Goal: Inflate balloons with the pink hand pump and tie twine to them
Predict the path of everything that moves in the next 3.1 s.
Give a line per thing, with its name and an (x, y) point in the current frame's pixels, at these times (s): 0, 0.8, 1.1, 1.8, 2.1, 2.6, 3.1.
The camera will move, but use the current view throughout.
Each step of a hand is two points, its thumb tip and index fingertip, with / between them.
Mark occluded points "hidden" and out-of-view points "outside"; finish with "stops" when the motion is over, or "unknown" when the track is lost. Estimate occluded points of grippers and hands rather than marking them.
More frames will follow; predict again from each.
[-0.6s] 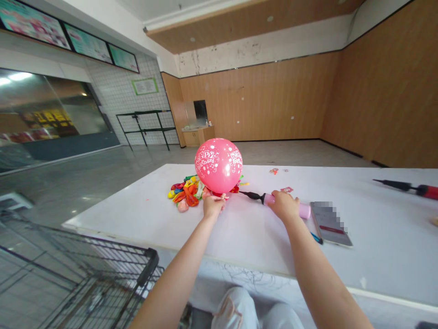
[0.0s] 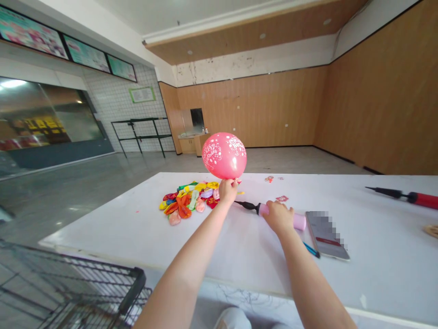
pink printed birthday balloon: (224, 156) (243, 151) (242, 164) hidden hidden hidden hidden
pink hand pump: (276, 215) (275, 216) (274, 216) (253, 204) (252, 210) (248, 223) (244, 235)
red balloon with gold print: hidden (214, 203) (214, 203) (216, 203) (222, 201) (218, 201) (206, 198)
left hand: (237, 181)/(238, 185) (219, 213)/(223, 208) (217, 219)/(219, 216) (216, 204)/(219, 203) (223, 199)/(222, 197) (218, 198)/(214, 197) (209, 195)/(206, 195)
right hand: (267, 213)/(268, 210) (270, 215)/(267, 210) (277, 216)/(268, 208) (251, 209)/(254, 193) (249, 201)/(250, 203) (244, 210)/(246, 213) (239, 226)/(242, 228)

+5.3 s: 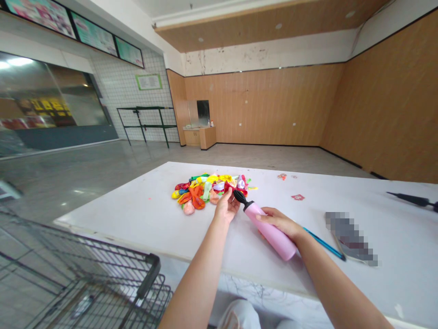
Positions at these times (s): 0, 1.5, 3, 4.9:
pink hand pump: (267, 228) (267, 227) (264, 232) (256, 227)
red balloon with gold print: hidden (230, 193) (218, 190) (221, 190)
right hand: (256, 218)/(254, 218) (259, 223)/(250, 210) (257, 234)/(259, 230) (253, 232)/(252, 223)

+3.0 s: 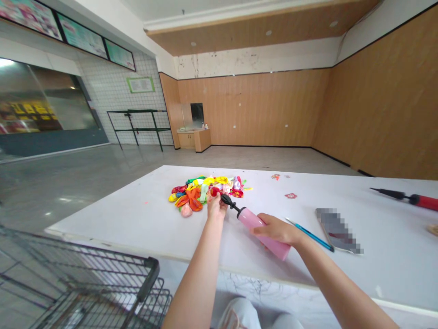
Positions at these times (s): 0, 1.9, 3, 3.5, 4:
pink hand pump: (259, 229) (252, 226) (243, 223) (268, 237) (241, 223)
right hand: (253, 232)/(255, 229) (249, 230)/(249, 222) (245, 232)/(252, 223) (278, 248)/(282, 244) (244, 233)/(249, 223)

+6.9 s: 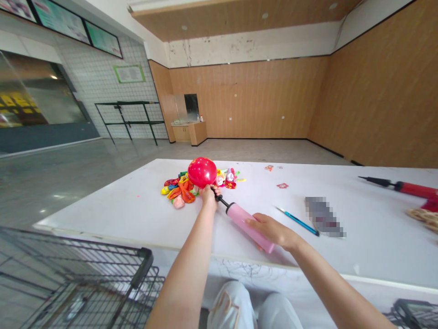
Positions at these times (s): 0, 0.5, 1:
pink hand pump: (247, 225) (238, 216) (256, 232)
right hand: (248, 223)/(255, 232) (235, 213)/(241, 217) (252, 229)/(256, 236)

